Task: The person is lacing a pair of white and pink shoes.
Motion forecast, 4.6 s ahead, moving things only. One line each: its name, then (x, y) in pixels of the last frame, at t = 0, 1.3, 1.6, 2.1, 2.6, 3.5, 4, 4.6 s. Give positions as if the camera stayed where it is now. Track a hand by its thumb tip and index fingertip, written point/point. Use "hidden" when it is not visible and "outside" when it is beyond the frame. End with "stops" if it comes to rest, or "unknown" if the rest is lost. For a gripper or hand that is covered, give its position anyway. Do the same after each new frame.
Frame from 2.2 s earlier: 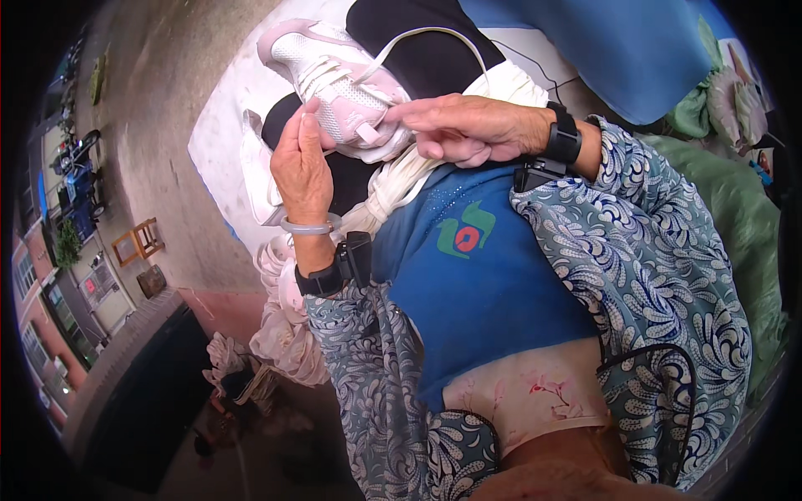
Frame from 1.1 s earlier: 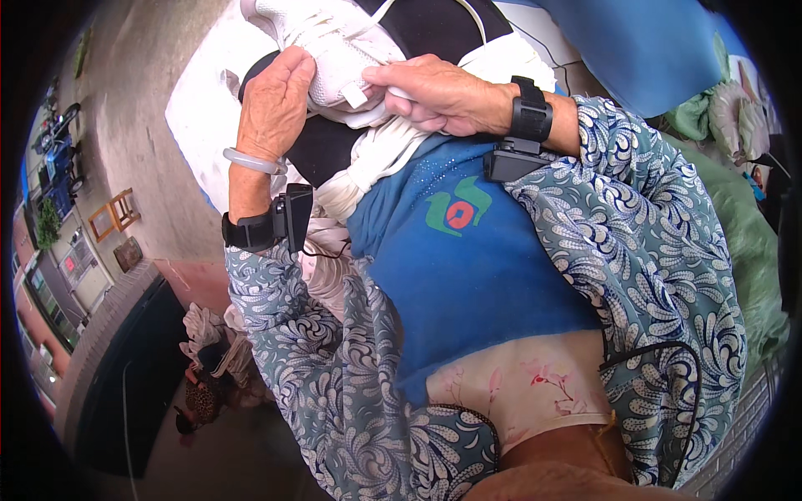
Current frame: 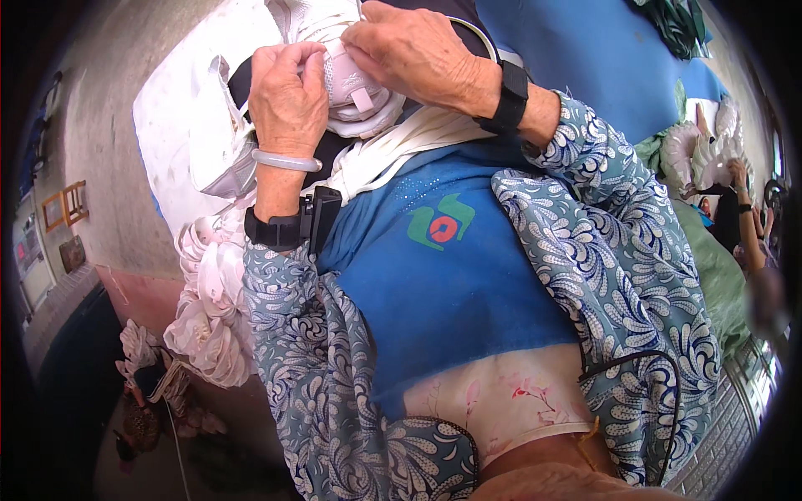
white and pink shoe upper: (341, 60) (327, 55) (325, 42) (325, 42) (353, 59) (367, 66) (374, 71) (383, 74)
flat white shoelace: (333, 28) (329, 39) (335, 32) (337, 41) (349, 45) (363, 48) (365, 46) (370, 47)
left hand: (323, 53)/(316, 48) (663, 195)/(647, 179) (397, 106)/(407, 86) (292, 84)/(298, 81) (345, 75)/(335, 74) (361, 80)/(354, 78) (364, 81)/(358, 72) (371, 78)/(366, 71)
right hand: (362, 49)/(376, 45) (408, 69)/(413, 65) outside (395, 44)/(388, 37) (391, 51)/(388, 41) (410, 65)/(415, 57) (407, 63)/(410, 66) (409, 61)/(417, 64)

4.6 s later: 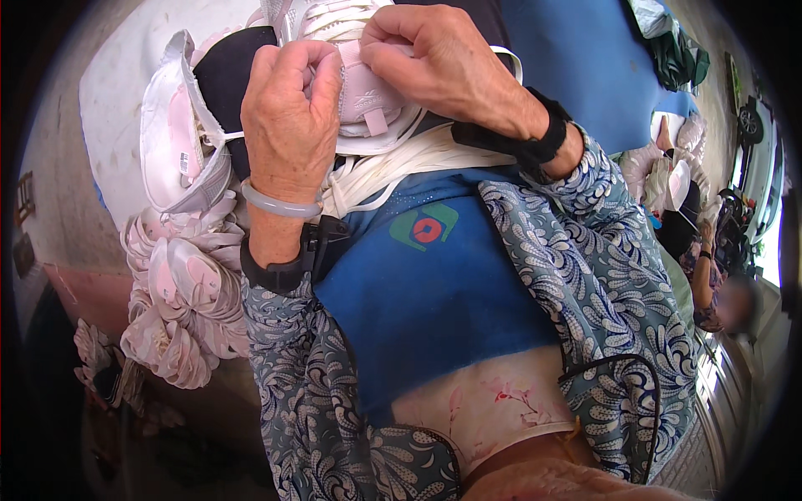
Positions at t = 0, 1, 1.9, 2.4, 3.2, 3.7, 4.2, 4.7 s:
white and pink shoe upper: (352, 56) (349, 63) (336, 46) stops
flat white shoelace: (341, 25) (330, 27) (362, 24) (355, 30) (326, 41) stops
right hand: (384, 45)/(390, 49) (372, 57)/(367, 37) (438, 179)/(432, 179) (597, 10)/(571, 24) (420, 32)/(413, 29) outside (414, 49)/(404, 42) (400, 45)/(416, 54)

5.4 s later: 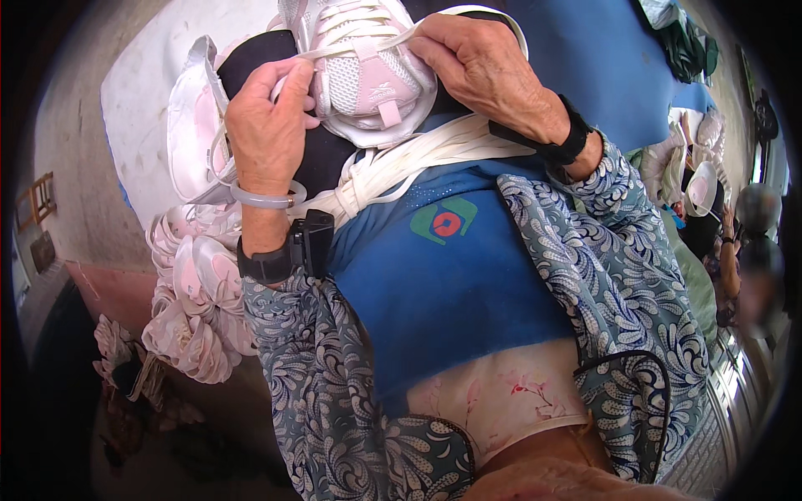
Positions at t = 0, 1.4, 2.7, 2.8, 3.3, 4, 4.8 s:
white and pink shoe upper: (363, 55) (353, 40) (339, 38) (332, 40) (352, 40) (336, 35) (354, 45)
flat white shoelace: (358, 40) (344, 17) (337, 13) (330, 15) (350, 22) (314, 26) (358, 31)
left hand: (308, 65)/(308, 64) (318, 69)/(297, 53) (334, 61)/(321, 51) (333, 63)/(319, 54) (315, 92)/(341, 114) (343, 119)/(356, 134) (538, 132)/(524, 169)
right hand: (414, 50)/(416, 39) (411, 47)/(403, 31) (351, 58)/(354, 45) (353, 57)/(356, 45) (373, 98)/(381, 87) (340, 59)/(339, 59) (554, 115)/(537, 129)

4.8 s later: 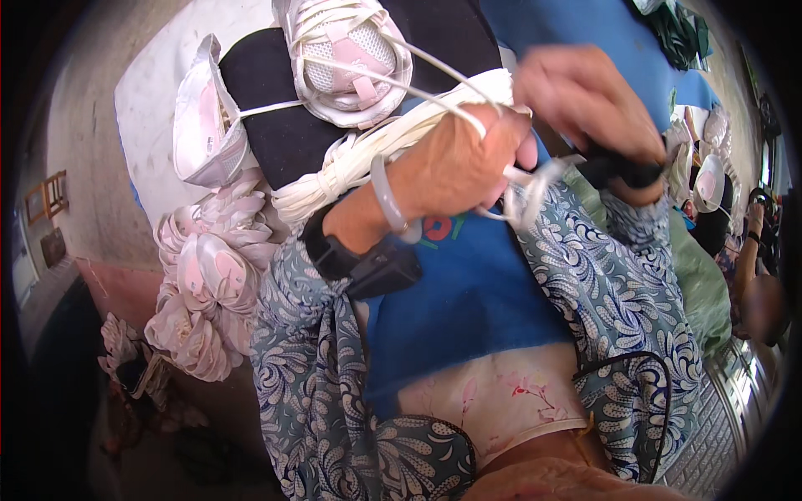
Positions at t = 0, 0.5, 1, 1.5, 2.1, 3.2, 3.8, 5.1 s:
flat white shoelace: (348, 31) (342, 49) (336, 39) (336, 23) (347, 32) (342, 34) (342, 43) (351, 53)
left hand: (530, 122)/(520, 162) (477, 179)/(465, 204) (295, 52)/(288, 52) (292, 62)/(294, 64) (335, 81)/(369, 92) (352, 121)/(366, 126) (154, 193)/(169, 184) (281, 105)/(282, 103)
right hand: (543, 102)/(530, 120) (376, 112)/(358, 123) (384, 108)/(384, 121) (408, 136)/(408, 141) (362, 178)/(377, 169) (370, 102)/(369, 126) (436, 19)/(448, 43) (479, 96)/(461, 87)

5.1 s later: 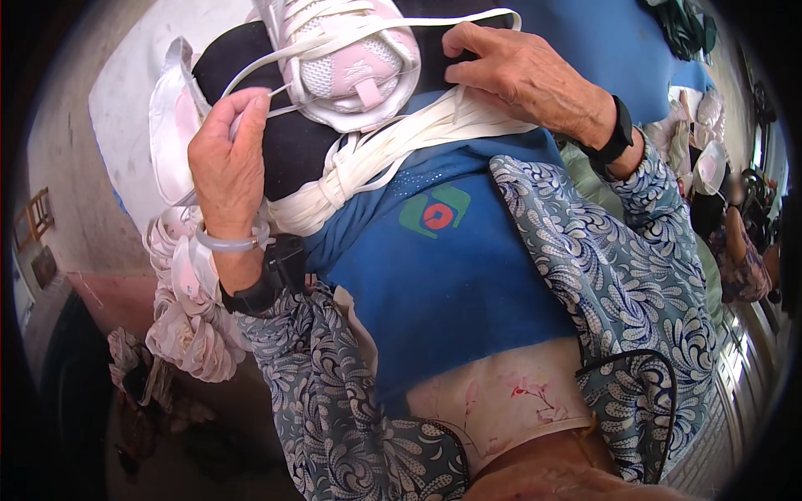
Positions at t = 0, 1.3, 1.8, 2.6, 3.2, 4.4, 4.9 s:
white and pink shoe upper: (345, 48) (345, 48) (345, 48) (348, 47) (348, 36) (356, 60) (341, 34)
flat white shoelace: (336, 35) (345, 35) (346, 29) (336, 31) (335, 18) (345, 32) (340, 32)
left hand: (261, 98)/(262, 95) (285, 74)/(288, 75) (281, 73)/(290, 77) (294, 92)/(278, 83) (293, 78)/(286, 51) (315, 22)/(304, 1) (296, 56)/(286, 45)
right hand: (479, 77)/(460, 68) (419, 12)/(406, 7) (442, 31)/(444, 31) (425, 46)/(441, 39) (414, 53)/(433, 34) outside/(333, 18) (385, 79)/(379, 94)

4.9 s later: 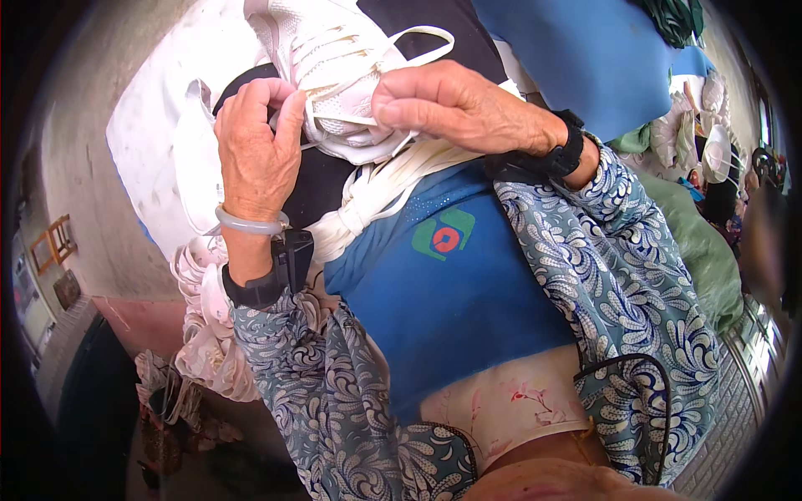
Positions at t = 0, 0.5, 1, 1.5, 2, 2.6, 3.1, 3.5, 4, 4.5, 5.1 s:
white and pink shoe upper: (338, 73) (327, 61) (322, 62) (319, 59) (330, 76) (330, 76) (326, 77) (331, 74) (228, 180) (224, 190) (206, 196)
white and pink shoe upper: (198, 150) (198, 150) (198, 150) (198, 150) (198, 150) (198, 150) (198, 150) (198, 150) (371, 96) (328, 66) (337, 64)
flat white shoelace: (338, 69) (337, 64) (332, 71) (329, 65) (316, 60) (319, 58) (332, 62) (332, 62) hidden hidden hidden
left hand: (301, 95)/(291, 86) (329, 101)/(313, 88) (330, 104)/(320, 91) (327, 110)/(323, 95) (274, 28)/(273, 29) (266, 15)/(261, 22) (398, 167)/(385, 139) (418, 147)/(398, 131) (207, 189)/(222, 146) (234, 217)/(240, 213) (386, 121)/(329, 67)
right hand: (381, 116)/(380, 127) (380, 128)/(379, 133) (373, 122)/(376, 134) (372, 123)/(374, 137) (341, 25)/(337, 52) outside (347, 13)/outside outside (348, 65)/(331, 54) (368, 53)/(357, 17) (386, 50)/(373, 25)

